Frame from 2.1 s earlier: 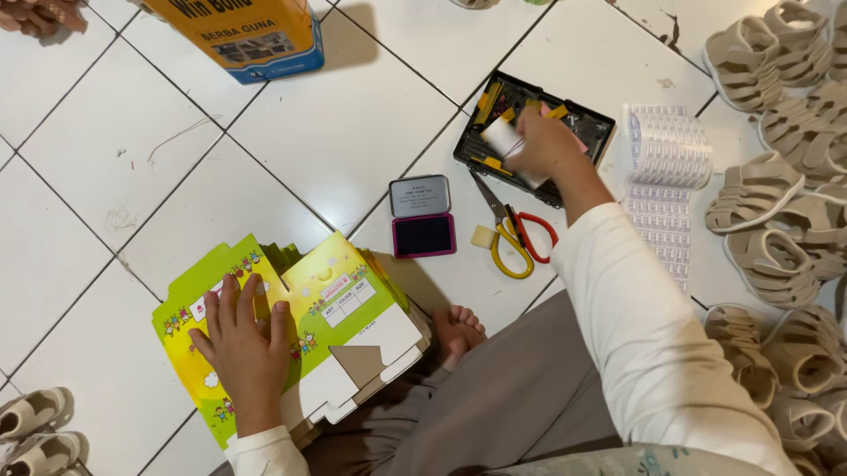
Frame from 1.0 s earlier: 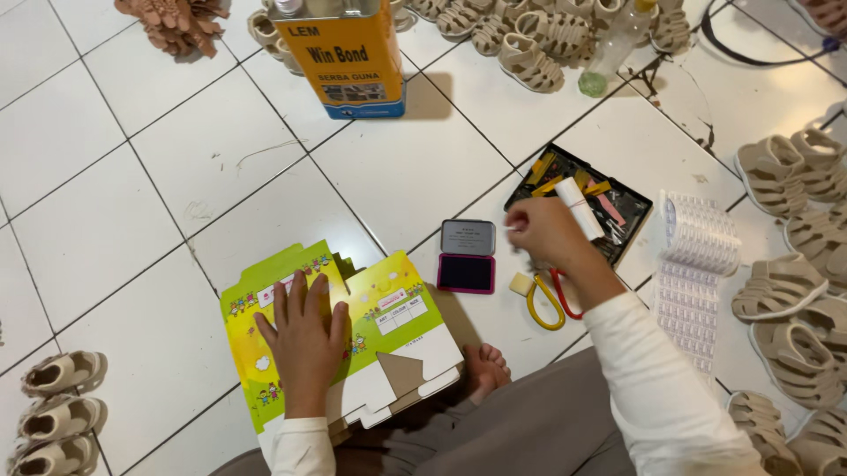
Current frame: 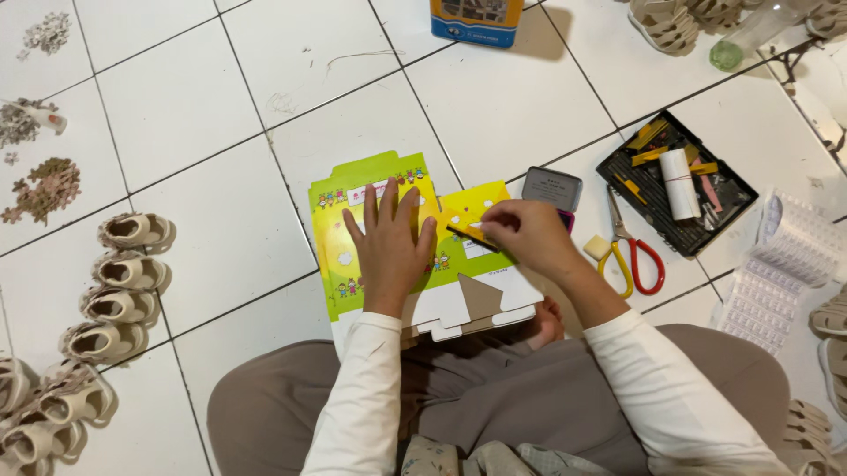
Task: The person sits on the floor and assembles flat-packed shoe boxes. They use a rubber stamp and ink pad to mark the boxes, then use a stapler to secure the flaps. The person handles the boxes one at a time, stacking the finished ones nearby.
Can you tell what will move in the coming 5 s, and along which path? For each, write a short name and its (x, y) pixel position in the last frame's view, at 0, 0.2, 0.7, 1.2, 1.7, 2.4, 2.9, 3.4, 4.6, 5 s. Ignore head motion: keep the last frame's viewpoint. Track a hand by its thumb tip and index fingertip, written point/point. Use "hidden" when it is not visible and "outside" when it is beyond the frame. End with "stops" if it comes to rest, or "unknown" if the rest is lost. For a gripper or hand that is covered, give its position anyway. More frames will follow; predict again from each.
thin yellow and black rubber stamp: (472, 237) (465, 235) (588, 200) (610, 182) (589, 236) (549, 238) (530, 242) (464, 276) (440, 296) (506, 303)
flat yellow-green shoe box: (421, 254) (421, 254) (421, 254) (421, 254) (433, 275) (411, 273) (403, 276) (399, 281) (391, 287) (396, 278)
left hand: (430, 221)/(413, 194) (434, 221)/(416, 191) (450, 231)/(433, 199) (457, 237)/(440, 208) (493, 304)/(476, 268) (453, 304)/(436, 269) (440, 310)/(424, 275) (451, 355)/(429, 304) (435, 372)/(424, 298) (313, 338)/(292, 320)
right hand: (483, 228)/(486, 223) (473, 238)/(481, 226) (603, 199)/(592, 194) (619, 184)/(619, 172) (595, 233)/(596, 229) (553, 235)/(551, 233) (536, 241)/(533, 238) (484, 280)/(475, 272) (459, 296)/(450, 289) (521, 306)/(520, 299)

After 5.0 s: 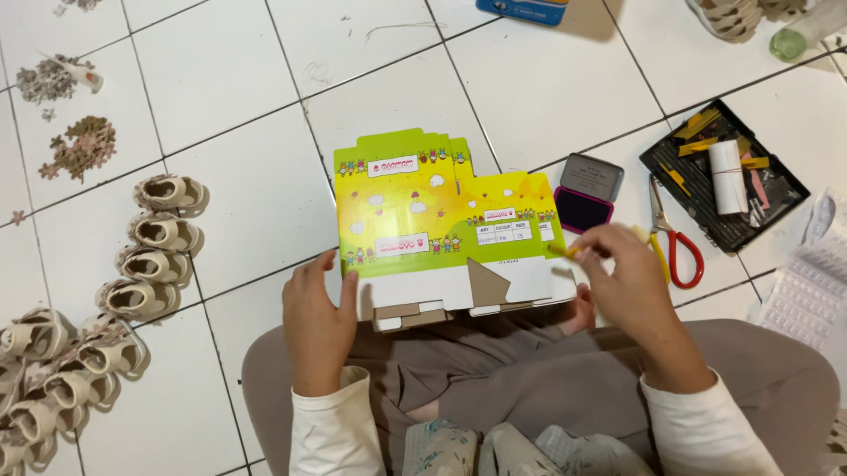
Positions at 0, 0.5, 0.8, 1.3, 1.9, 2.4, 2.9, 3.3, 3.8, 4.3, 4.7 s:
white paper roll: (728, 176) (728, 176) (728, 176) (728, 176) (728, 176) (728, 176) (712, 168) (620, 204) (604, 217) hidden hidden
thin yellow and black rubber stamp: (562, 251) (547, 279) (615, 228) (606, 206) (492, 247) (448, 241) (445, 241) (450, 242) (449, 244) (485, 235) (472, 220)
black thread snips: hidden hidden hidden hidden hidden hidden hidden hidden hidden (631, 144) (535, 189)
flat yellow-green shoe box: (438, 223) (439, 225) (360, 144) (281, 157) stops
left hand: (353, 273)/(331, 253) (351, 291)/(339, 274) (250, 243)/(237, 221) (208, 212)/(169, 206) (493, 262)/(496, 247) (452, 251)/(452, 236) (453, 251)/(451, 235) (458, 251)/(457, 238) (455, 251)/(455, 239) (483, 243)/(487, 228) (468, 226)/(473, 211)
right hand: (581, 254)/(579, 247) (558, 280)/(552, 277) (623, 228)/(615, 221) (609, 198)/(610, 193) (500, 254)/(502, 240) (697, 208)/(697, 204) (710, 188)/(745, 151) (633, 218)/(635, 193) (732, 186)/(748, 166) (627, 160)/(627, 142) (518, 207)/(524, 177)

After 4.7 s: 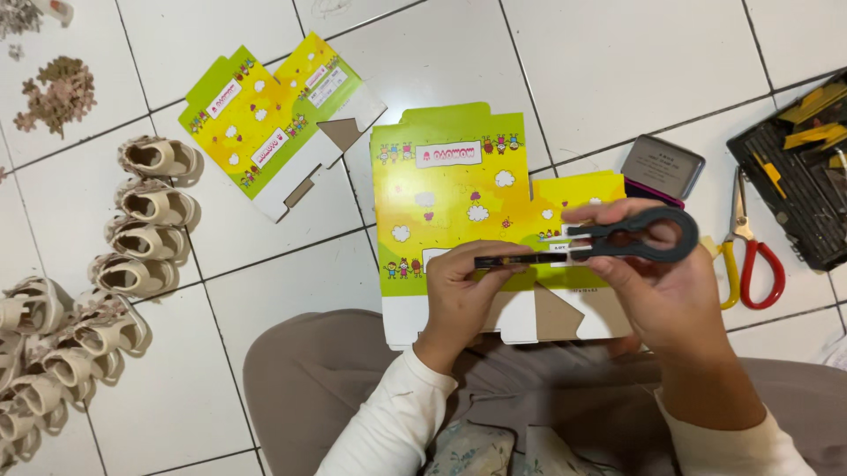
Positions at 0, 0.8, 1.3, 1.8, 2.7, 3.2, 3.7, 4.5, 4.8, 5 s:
black thread snips: (625, 239) (589, 266) (588, 250) (587, 261) (585, 266) (580, 269) (596, 265) (591, 267) (585, 264) (605, 264)
right hand: (594, 261)/(609, 218) (558, 285)/(567, 253) (564, 270)/(573, 235) (558, 279)/(567, 244) (552, 280)/(568, 249) (550, 285)/(562, 253) (561, 283)/(571, 249) (556, 282)/(570, 251) (552, 285)/(563, 252) (565, 284)/(581, 245)

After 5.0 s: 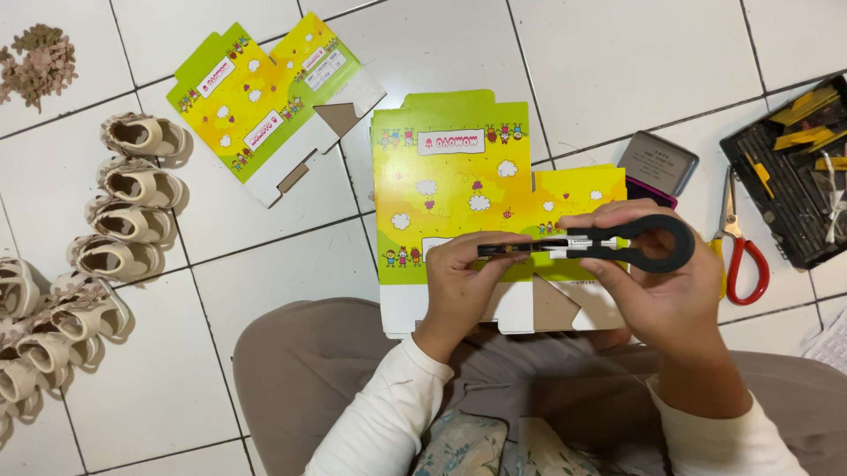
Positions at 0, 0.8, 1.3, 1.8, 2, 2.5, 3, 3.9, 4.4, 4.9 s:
thin yellow and black rubber stamp: (516, 247) (515, 247) (514, 250) (515, 249) (514, 250) (521, 250) (517, 246) (565, 225) (720, 189) (740, 194)
black thread snips: (625, 243) (618, 245) (609, 251) (615, 247) (605, 248) (638, 242) (842, 186) hidden hidden hidden
left hand: (518, 255)/(521, 238) (517, 254)/(522, 236) (514, 255)/(520, 239) (517, 253)/(522, 237) (516, 255)/(522, 237) (516, 256)/(524, 236) (507, 256)/(518, 235) (504, 261)/(497, 216) (331, 175)/(295, 138) (332, 171)/(289, 142)
right hand: (581, 265)/(600, 224) (575, 260)/(595, 226) (572, 265)/(591, 229) (574, 264)/(594, 230) (572, 265)/(588, 232) (593, 247)/(620, 214) (796, 203)/(817, 191) (575, 241)/(578, 223) (726, 199)/(727, 202) (762, 169)/(769, 184)

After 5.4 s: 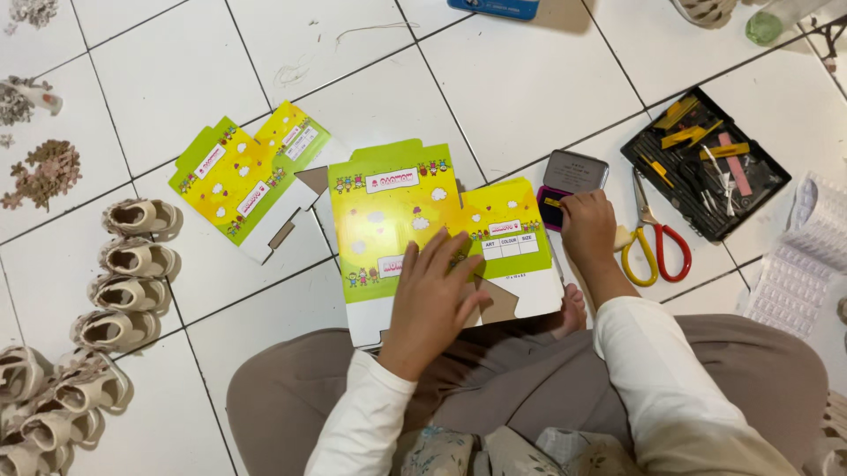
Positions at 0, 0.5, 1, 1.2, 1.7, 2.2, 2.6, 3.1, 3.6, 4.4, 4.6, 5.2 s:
thin yellow and black rubber stamp: (555, 202) (557, 192) (505, 254) (503, 255) (534, 246) (551, 317) (610, 264) (593, 201) (561, 196) (503, 250) (502, 249) (553, 301)
flat yellow-green shoe box: (446, 241) (446, 241) (446, 241) (446, 241) (446, 241) (453, 238) (289, 118) (260, 172) (264, 184) stops
left hand: (483, 297)/(477, 256) (478, 328)/(484, 267) (472, 309)/(484, 266) (472, 302)/(486, 261) (486, 325)/(470, 259) (373, 326)/(358, 313) (223, 241)/(220, 224) (236, 230)/(215, 212) (483, 305)/(476, 263) (471, 308)/(488, 252) (480, 313)/(489, 251) (373, 309)/(356, 304)
right hand: (558, 200)/(556, 197) (565, 202)/(562, 195) (521, 261)/(512, 250) (519, 257)/(512, 249) (561, 254)/(543, 242) (566, 321)/(565, 315) (622, 266)/(612, 256) (593, 192)/(594, 192) (570, 190)/(566, 187) (517, 253)/(512, 244) (523, 252)/(512, 244) (569, 300)/(566, 295)

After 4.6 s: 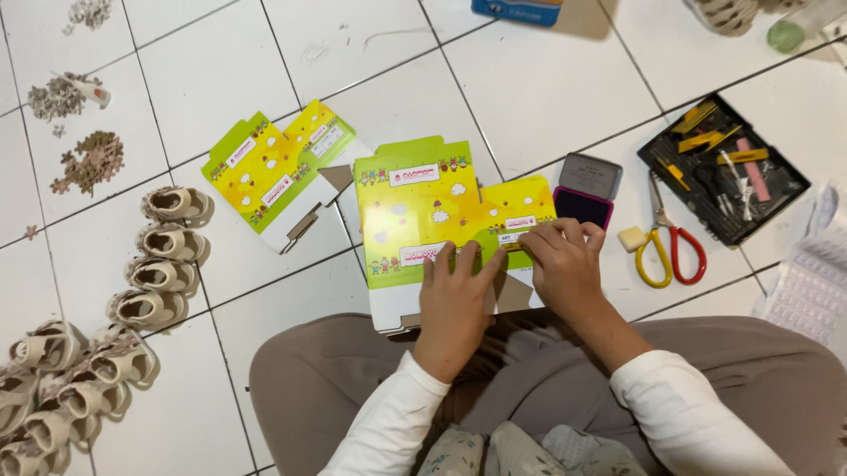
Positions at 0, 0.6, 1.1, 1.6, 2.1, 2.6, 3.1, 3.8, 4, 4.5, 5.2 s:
thin yellow and black rubber stamp: (513, 246) (563, 299) (628, 222) (571, 201) (539, 216) (516, 244) (577, 226) (616, 229) (641, 215) (566, 201) (510, 243)
flat yellow-green shoe box: (462, 233) (467, 235) (265, 123) (288, 175) (288, 175) (288, 175) (288, 175) (288, 175) hidden hidden hidden
flat yellow-green shoe box: hidden hidden (460, 232) (460, 232) (460, 232) (460, 232) (460, 232) (424, 150) (284, 115) (284, 171) (284, 171)
left hand: (490, 307)/(500, 246) (387, 298)/(370, 293) (208, 209)/(203, 195) (310, 223)/(297, 200) (491, 312)/(498, 255) (479, 286)/(500, 244) (466, 278)/(438, 235) (317, 237)/(315, 215) (234, 204)/(222, 185) (326, 221)/(315, 201) (488, 313)/(494, 253)
right hand: (534, 249)/(524, 241) (579, 299)/(576, 294) (634, 211)/(626, 205) (572, 195)/(572, 191) (558, 223)/(551, 214) (531, 248)/(524, 239) (579, 236)/(576, 229) (626, 232)/(621, 222) (650, 213)/(644, 202) (569, 195)/(569, 191) (529, 247)/(520, 235)

